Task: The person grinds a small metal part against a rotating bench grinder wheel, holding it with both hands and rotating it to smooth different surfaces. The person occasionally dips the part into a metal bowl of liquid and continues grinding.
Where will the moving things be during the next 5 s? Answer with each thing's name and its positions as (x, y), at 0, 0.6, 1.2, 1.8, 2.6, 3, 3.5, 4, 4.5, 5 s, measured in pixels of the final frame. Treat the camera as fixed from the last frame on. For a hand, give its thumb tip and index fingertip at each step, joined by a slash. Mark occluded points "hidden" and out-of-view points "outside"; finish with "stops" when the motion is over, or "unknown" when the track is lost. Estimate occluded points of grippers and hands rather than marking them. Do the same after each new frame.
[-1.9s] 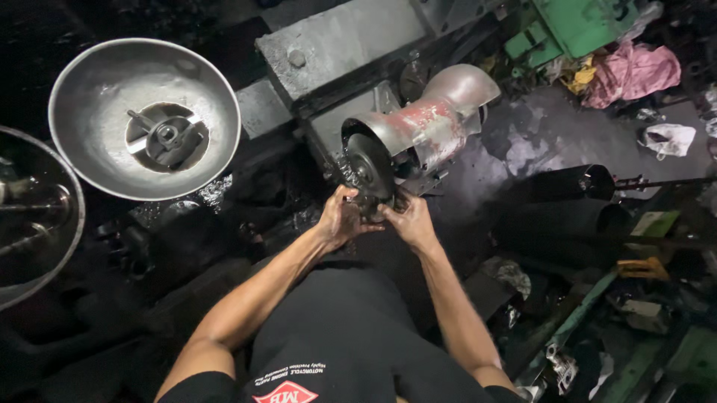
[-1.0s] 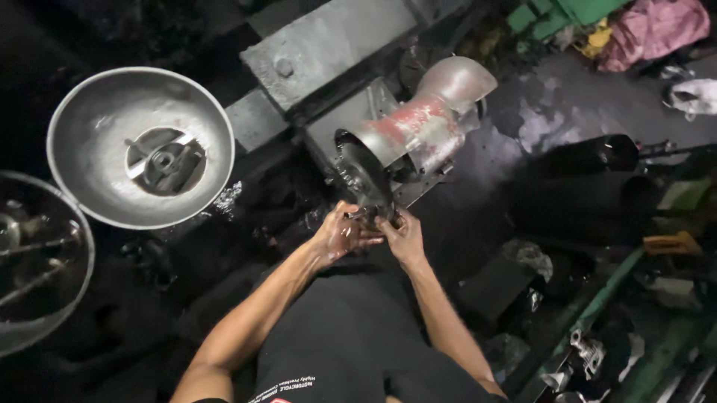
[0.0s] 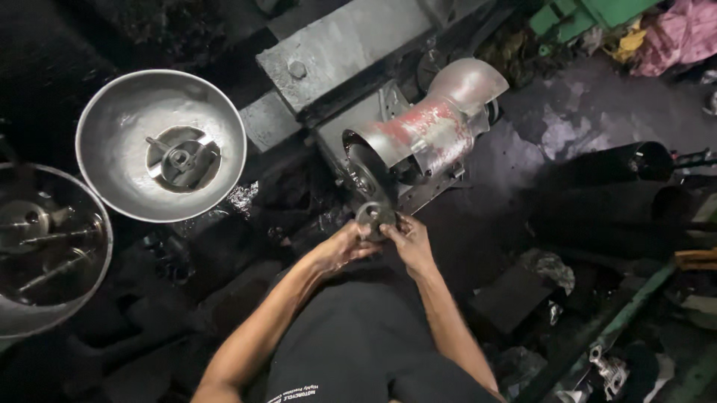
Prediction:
round metal crank half with shaft: (375, 219) (382, 209) (388, 217) (383, 224) (390, 218) (378, 215) (385, 212) (377, 209) (398, 212) (383, 209)
left hand: (366, 228)/(378, 224) (363, 196)/(382, 203) (362, 194)/(382, 204) (368, 208)/(386, 221) (375, 218)/(386, 210) (353, 192)/(385, 203) (358, 196)/(388, 202) (351, 191)/(390, 206) (372, 200)/(396, 209) (360, 196)/(387, 205)
right hand: (382, 227)/(381, 216) (385, 217)/(388, 195) (392, 231)/(398, 205) (395, 229)/(398, 205) (399, 228)/(397, 212) (384, 222)/(387, 211) (386, 222)/(391, 207) (387, 215)/(394, 204) (396, 226)/(405, 203) (386, 217)/(391, 199)

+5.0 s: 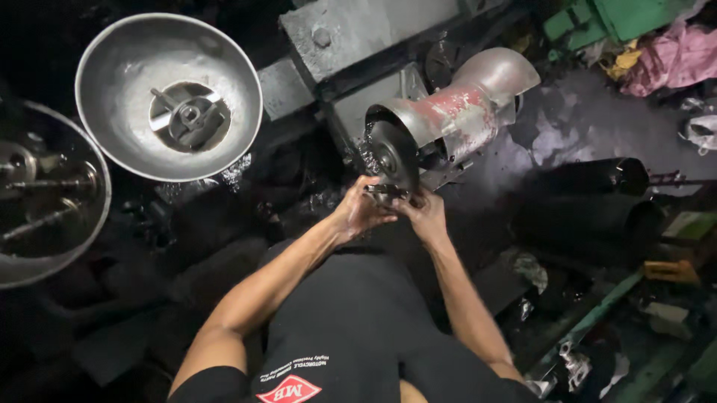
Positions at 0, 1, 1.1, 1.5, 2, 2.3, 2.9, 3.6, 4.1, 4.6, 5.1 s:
round metal crank half with shaft: (394, 195) (391, 195) (394, 195) (397, 203) (389, 194) (399, 197) (454, 225) (389, 195) (443, 214) (389, 195) (399, 194)
left hand: (374, 179)/(398, 190) (378, 181)/(381, 186) (377, 187)/(382, 189) (367, 178)/(394, 196) (363, 181)/(387, 188) (377, 188)/(397, 192) (416, 219)/(441, 217) (365, 189)/(384, 192) (415, 209)/(425, 205) (355, 184)/(387, 192) (369, 181)/(401, 190)
right hand: (396, 203)/(402, 185) (395, 195)/(398, 177) (396, 204)/(399, 184) (394, 211)/(387, 202) (395, 199)/(393, 180) (405, 205)/(408, 179) (454, 249)/(482, 210) (392, 205)/(390, 189) (433, 228)/(459, 197) (384, 207)/(381, 206) (398, 203)/(395, 193)

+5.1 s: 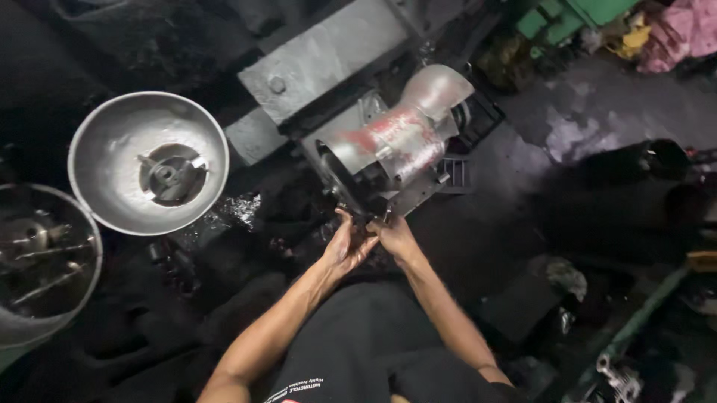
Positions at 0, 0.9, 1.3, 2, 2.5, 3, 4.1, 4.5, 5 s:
round metal crank half with shaft: (372, 217) (359, 216) (372, 224) (361, 220) (374, 220) (397, 234) (390, 231) (354, 218) (393, 230)
left hand: (339, 208)/(374, 213) (321, 210)/(358, 209) (341, 212)/(374, 216) (325, 216)/(359, 217) (344, 211)/(370, 218) (364, 235)/(387, 228) (358, 233)/(384, 229) (320, 205)/(358, 206) (363, 224)/(395, 230)
right hand: (371, 226)/(368, 216) (361, 226)/(358, 228) (375, 230)/(378, 220) (358, 229)/(357, 220) (375, 226)/(378, 217) (389, 250)/(403, 219) (390, 250)/(408, 220) (353, 226)/(357, 202) (386, 238)/(397, 216)

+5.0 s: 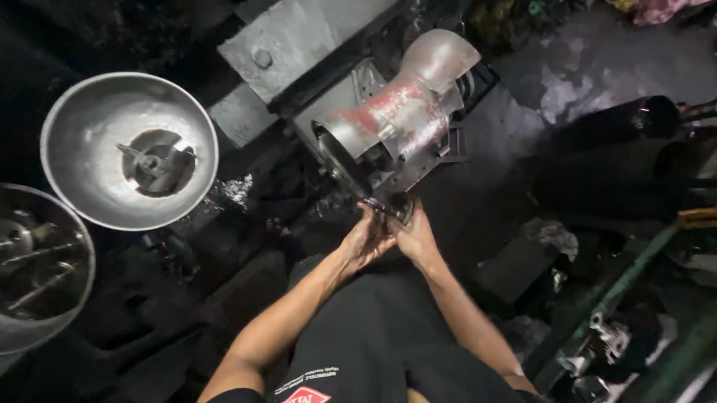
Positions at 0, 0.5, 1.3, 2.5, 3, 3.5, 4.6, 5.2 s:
round metal crank half with shaft: (395, 209) (370, 205) (410, 216) (394, 215) (353, 197) (384, 212) (389, 218) (366, 198)
left hand: (365, 205)/(398, 209) (336, 203)/(371, 194) (385, 210)/(402, 211) (370, 209)/(386, 204) (326, 189)/(354, 189) (368, 208)/(379, 203) (358, 215)/(379, 209) (333, 192)/(364, 193)
right hand: (390, 219)/(400, 195) (364, 214)/(370, 193) (397, 223)/(406, 202) (388, 228)/(395, 206) (357, 207)/(353, 202) (381, 225)/(386, 204) (385, 237)/(405, 204) (363, 207)/(364, 194)

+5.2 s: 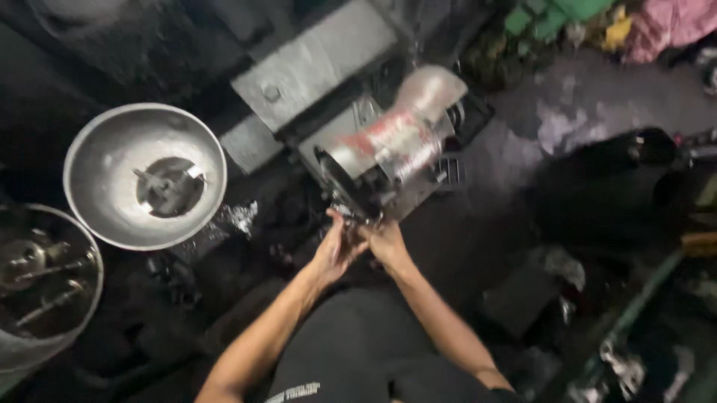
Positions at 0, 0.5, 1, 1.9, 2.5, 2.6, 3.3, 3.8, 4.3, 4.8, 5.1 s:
round metal crank half with shaft: (364, 219) (398, 244) (359, 219) (383, 237) (354, 278) (332, 286) outside outside outside outside outside
black-handled cleaning brush: (21, 219) (21, 219) (21, 219) (21, 219) (10, 225) (9, 226) outside outside outside outside outside
left hand: (332, 213)/(362, 215) (362, 241)/(389, 237) (331, 216)/(360, 215) (382, 226)/(389, 240) (342, 256)/(352, 251) (323, 267)/(330, 257) outside outside outside outside outside
right hand: (361, 228)/(362, 215) (393, 266)/(417, 229) (358, 231)/(354, 223) (379, 226)/(373, 220) (348, 269)/(337, 265) (323, 284)/(311, 281) outside outside outside outside outside

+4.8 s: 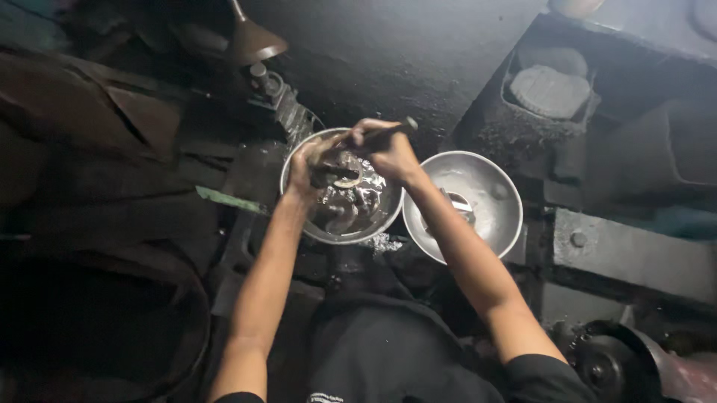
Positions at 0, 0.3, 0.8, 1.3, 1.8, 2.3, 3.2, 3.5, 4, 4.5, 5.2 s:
round metal crank half with shaft: (325, 166) (320, 166) (312, 160) (322, 174) (304, 172) (364, 164) (431, 212) stops
black-handled cleaning brush: (365, 135) (372, 133) (356, 188) (388, 155) (371, 196) stops
left hand: (314, 142)/(341, 139) (305, 145)/(330, 141) (293, 143)/(310, 137) (319, 156)/(330, 165) (289, 154)/(300, 156) (369, 162)/(378, 150) (353, 160)/(337, 161) (340, 193)/(316, 188) (328, 205)/(322, 205) (329, 210)/(329, 199) (318, 215)/(328, 201)
right hand: (367, 145)/(362, 139) (364, 142)/(372, 136) (355, 204)/(351, 189) (379, 165)/(380, 159) (376, 201)/(375, 185) (426, 221)/(426, 199) (500, 270)/(509, 262) (482, 256)/(489, 249) (451, 251)/(455, 247) (420, 241)/(422, 236) (344, 203)/(343, 191)

